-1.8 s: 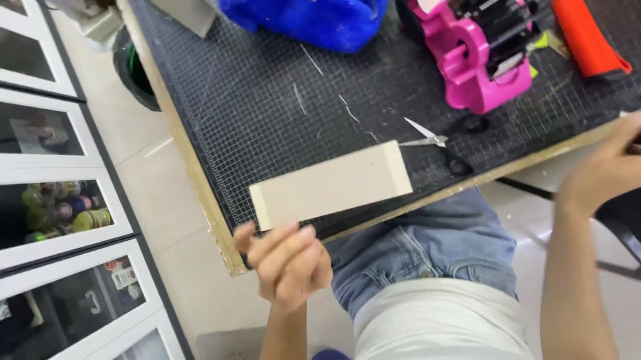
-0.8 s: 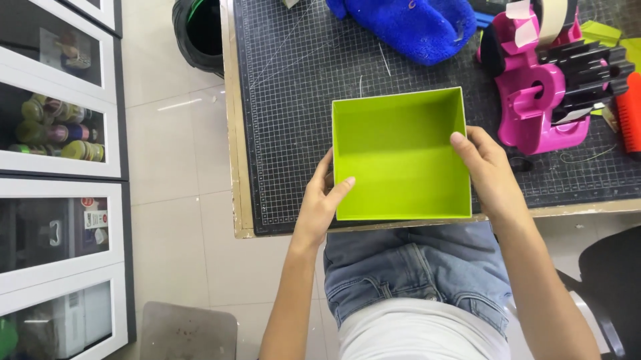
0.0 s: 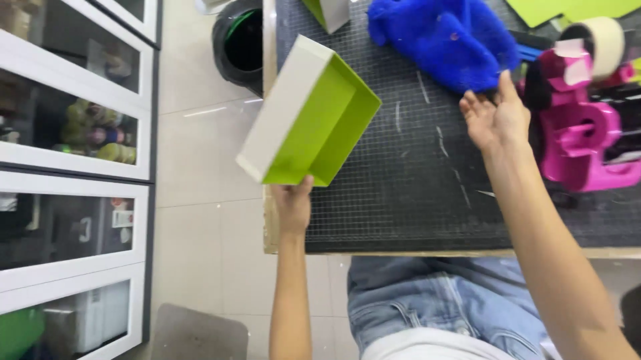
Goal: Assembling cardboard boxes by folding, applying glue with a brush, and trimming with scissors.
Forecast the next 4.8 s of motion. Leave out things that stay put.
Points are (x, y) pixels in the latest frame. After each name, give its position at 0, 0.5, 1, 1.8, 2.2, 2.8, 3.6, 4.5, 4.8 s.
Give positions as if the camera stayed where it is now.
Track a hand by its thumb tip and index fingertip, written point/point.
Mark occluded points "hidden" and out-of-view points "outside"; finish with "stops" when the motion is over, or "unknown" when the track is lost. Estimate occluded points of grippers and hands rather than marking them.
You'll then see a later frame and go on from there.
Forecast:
green-lined cardboard box: (309, 115) (334, 117) (329, 120) (325, 136) (325, 115) (306, 118) (332, 214) (326, 186) (322, 180)
blue cloth: (446, 42) (423, 141) (404, 138) (400, 139) (401, 134) (445, 83) (447, 108) (427, 156) (424, 153)
left hand: (311, 174)/(291, 145) (344, 176)/(301, 139) (346, 178)/(299, 148) (334, 182)/(301, 158) (333, 170)/(295, 139) (332, 174)/(291, 164) (258, 201)/(281, 191) (344, 182)/(319, 106) (338, 184)/(317, 107)
right hand: (507, 71)/(487, 76) (337, 174)/(330, 172) (327, 173)/(319, 176) (334, 182)/(328, 175) (363, 193)/(355, 180) (454, 107)/(467, 100) (498, 110)/(492, 63) (352, 196)/(338, 183) (337, 179)/(332, 166)

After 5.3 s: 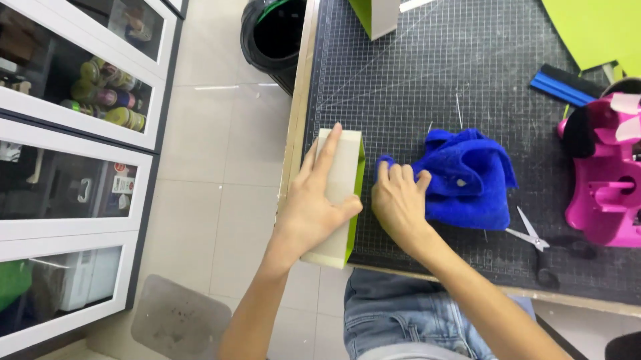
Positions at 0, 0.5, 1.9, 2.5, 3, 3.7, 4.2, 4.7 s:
green-lined cardboard box: (335, 198) (331, 206) (399, 118) outside outside outside stops
blue cloth: (461, 182) (481, 186) (498, 171) stops
green cardboard box blank with flaps: (599, 35) (599, 35) (599, 35) (599, 35) (599, 35) (599, 35) outside outside
left hand: (355, 201)/(338, 121) (352, 207)/(327, 131) (376, 212)/(299, 178) (344, 22)/(335, 15) (348, 1)/outside (282, 179)/(286, 173) (292, 213)/(301, 211) (365, 191)/(375, 185)
right hand: (386, 187)/(386, 170) (402, 180)/(403, 187) (437, 166)/(481, 111) (473, 201)/(465, 175) (567, 216)/(547, 193) outside outside outside

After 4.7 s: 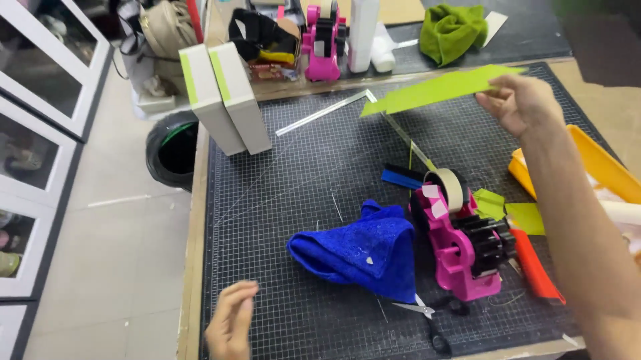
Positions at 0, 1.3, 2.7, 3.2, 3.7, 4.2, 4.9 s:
green cardboard box blank with flaps: (441, 90) outside hidden (381, 353) (379, 349) (380, 356) (376, 357)
wooden-handled glue brush: hidden hidden outside (581, 355) outside outside outside
left hand: (249, 302)/(259, 293) outside unknown
right hand: (492, 83)/(501, 79) (426, 351)/outside outside outside outside outside outside

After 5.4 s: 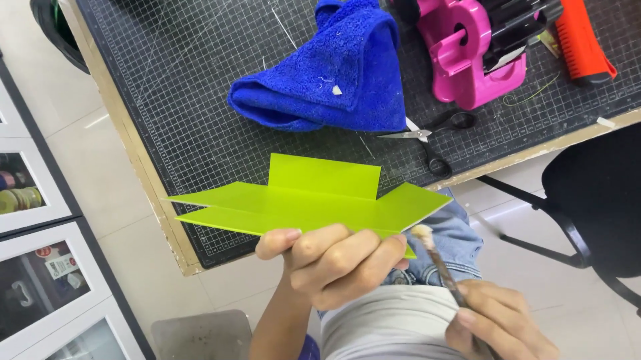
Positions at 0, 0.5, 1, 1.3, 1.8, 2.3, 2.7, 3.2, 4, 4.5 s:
green cardboard box blank with flaps: (312, 206) (311, 211) (313, 210) (314, 208) (318, 211) (344, 226) (360, 201) (356, 207) stops
wooden-handled glue brush: (453, 288) (465, 299) (506, 276) (494, 282) (535, 271) (549, 261) (531, 256) (526, 240) (539, 227) (550, 229)
left hand: (397, 261)/(400, 240) (398, 265)/(399, 244) (398, 261)/(400, 239) (400, 262)/(401, 242) (397, 262)/(399, 247) (402, 274)/(417, 263) (409, 203)/(393, 200) (396, 197)/(389, 196) stops
right hand: (445, 316)/(454, 307) (473, 314)/(474, 301) (502, 286)/(504, 280) (498, 296)/(495, 285) (533, 283)/(534, 275) (597, 282)/(572, 265) (575, 271)/(531, 251) (559, 257)/(519, 237) (581, 251)/(537, 230) (600, 253)/(555, 230)

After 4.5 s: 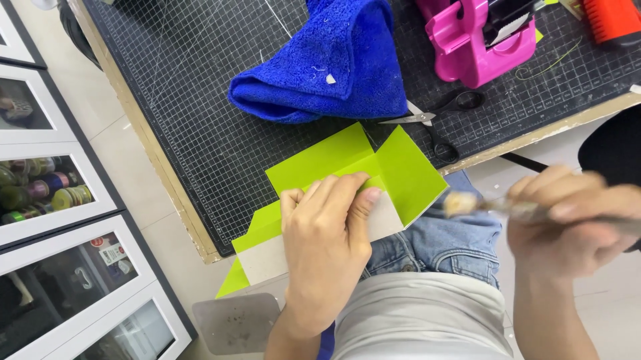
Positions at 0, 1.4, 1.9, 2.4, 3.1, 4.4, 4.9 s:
green cardboard box blank with flaps: (335, 198) (287, 203) (289, 202) (289, 201) (283, 178) (276, 182) (274, 180)
wooden-handled glue brush: (546, 213) (371, 168) (374, 169) (374, 169) (443, 141) (435, 150) (442, 168)
left hand: (374, 189)/(369, 189) (342, 187)/(348, 175) (341, 187)/(348, 180) (340, 183)/(348, 181) (331, 151)/(340, 154) (320, 152)/(326, 162) (320, 150)/(325, 160)
right hand: (596, 238)/(554, 214) (355, 180)/(363, 169) (355, 183)/(367, 172) (354, 184)/(368, 172) (509, 137)/(431, 143) (445, 149)/(406, 160) (451, 167)/(414, 185)

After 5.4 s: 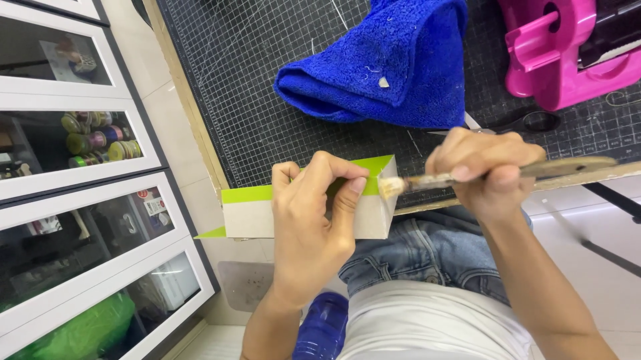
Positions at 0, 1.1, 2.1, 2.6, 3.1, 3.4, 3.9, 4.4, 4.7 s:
green cardboard box blank with flaps: (307, 202) (299, 223) (309, 215) (327, 200) (338, 190) (316, 213) (291, 223) (270, 243) (260, 259)
wooden-handled glue brush: (496, 174) outside outside outside outside outside outside stops
left hand: (356, 176)/(362, 186) (361, 198)/(379, 192) (353, 241)/(378, 227) unknown
right hand: (508, 173)/(457, 174) outside outside outside outside outside outside outside outside

